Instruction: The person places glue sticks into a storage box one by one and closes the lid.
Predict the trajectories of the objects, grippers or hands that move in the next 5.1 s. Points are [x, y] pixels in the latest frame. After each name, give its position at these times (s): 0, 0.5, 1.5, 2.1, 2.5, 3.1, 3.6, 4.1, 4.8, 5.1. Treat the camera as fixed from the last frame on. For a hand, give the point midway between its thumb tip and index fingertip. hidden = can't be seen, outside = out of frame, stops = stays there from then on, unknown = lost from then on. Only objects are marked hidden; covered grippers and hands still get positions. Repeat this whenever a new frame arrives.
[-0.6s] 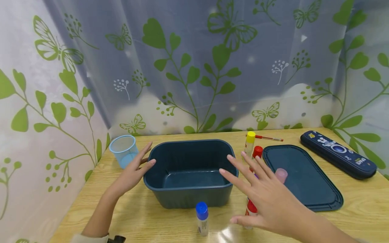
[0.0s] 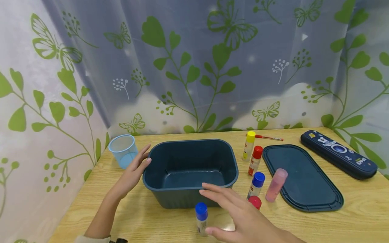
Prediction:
blue-capped glue stick: [202, 219] [202, 219] [202, 219] [199, 196] [196, 175] [175, 154] [169, 166] [167, 173] [160, 180] [159, 180]
right hand: [203, 205] [197, 203] [196, 201] [196, 175] [193, 154] [171, 136] [164, 149] [164, 162] [159, 175] [158, 175]

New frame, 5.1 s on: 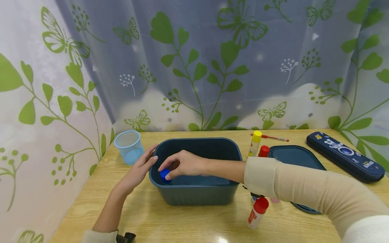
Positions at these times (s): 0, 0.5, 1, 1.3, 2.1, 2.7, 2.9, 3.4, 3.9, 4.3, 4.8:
large red-capped white glue stick: [258, 213] [258, 213] [258, 213] [258, 213] [258, 213] [258, 213] [260, 215] [257, 215] [253, 201] [244, 184] [223, 165]
right hand: [164, 172] [166, 172] [183, 156] [207, 156] [256, 188] [256, 196] [255, 196] [253, 195] [252, 180] [244, 159] [224, 140]

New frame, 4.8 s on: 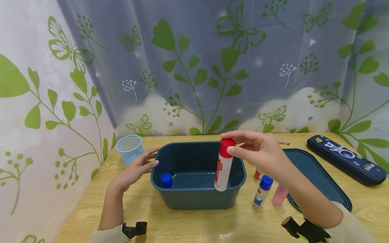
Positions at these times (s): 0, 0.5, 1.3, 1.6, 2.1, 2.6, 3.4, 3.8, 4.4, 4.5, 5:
large red-capped white glue stick: [224, 165] [205, 156] [186, 169] [185, 172] [184, 177] [183, 180] stops
right hand: [225, 142] [203, 137] [182, 153] [181, 159] [181, 168] [181, 176] [181, 171] [203, 157] [251, 163] [255, 167] [259, 175]

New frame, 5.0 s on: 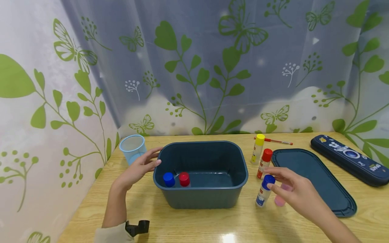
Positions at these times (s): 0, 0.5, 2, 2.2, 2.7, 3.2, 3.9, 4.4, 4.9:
blue-capped white glue stick: [264, 191] [265, 190] [264, 158] [256, 154] [231, 153] [209, 161] [201, 170] [200, 175] [201, 178]
right hand: [261, 175] [262, 176] [264, 139] [256, 135] [231, 133] [206, 143] [198, 158] [197, 167] [198, 172]

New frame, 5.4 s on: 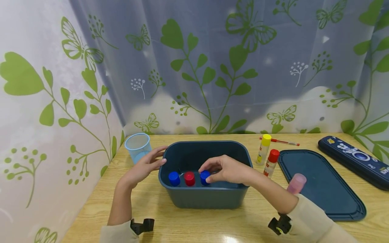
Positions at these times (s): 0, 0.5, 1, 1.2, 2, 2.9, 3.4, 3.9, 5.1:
translucent pink glue stick: [296, 185] [296, 185] [296, 185] [296, 185] [296, 185] [294, 191] [294, 189] [294, 173] [250, 144]
right hand: [203, 174] [203, 174] [206, 172] [216, 165] [292, 164] [291, 173] [293, 170] [293, 152] [251, 124]

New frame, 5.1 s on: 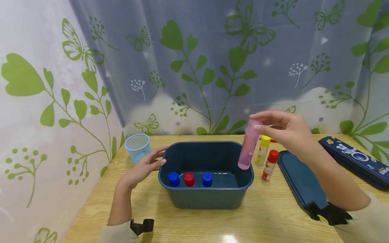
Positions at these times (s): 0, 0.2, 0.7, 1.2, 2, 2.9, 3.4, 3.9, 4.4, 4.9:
translucent pink glue stick: [249, 144] [241, 149] [229, 163] [225, 172] [223, 178] stops
right hand: [250, 124] [241, 129] [227, 146] [222, 161] [221, 173] [223, 174] [231, 164] [266, 144] [268, 150] [266, 149]

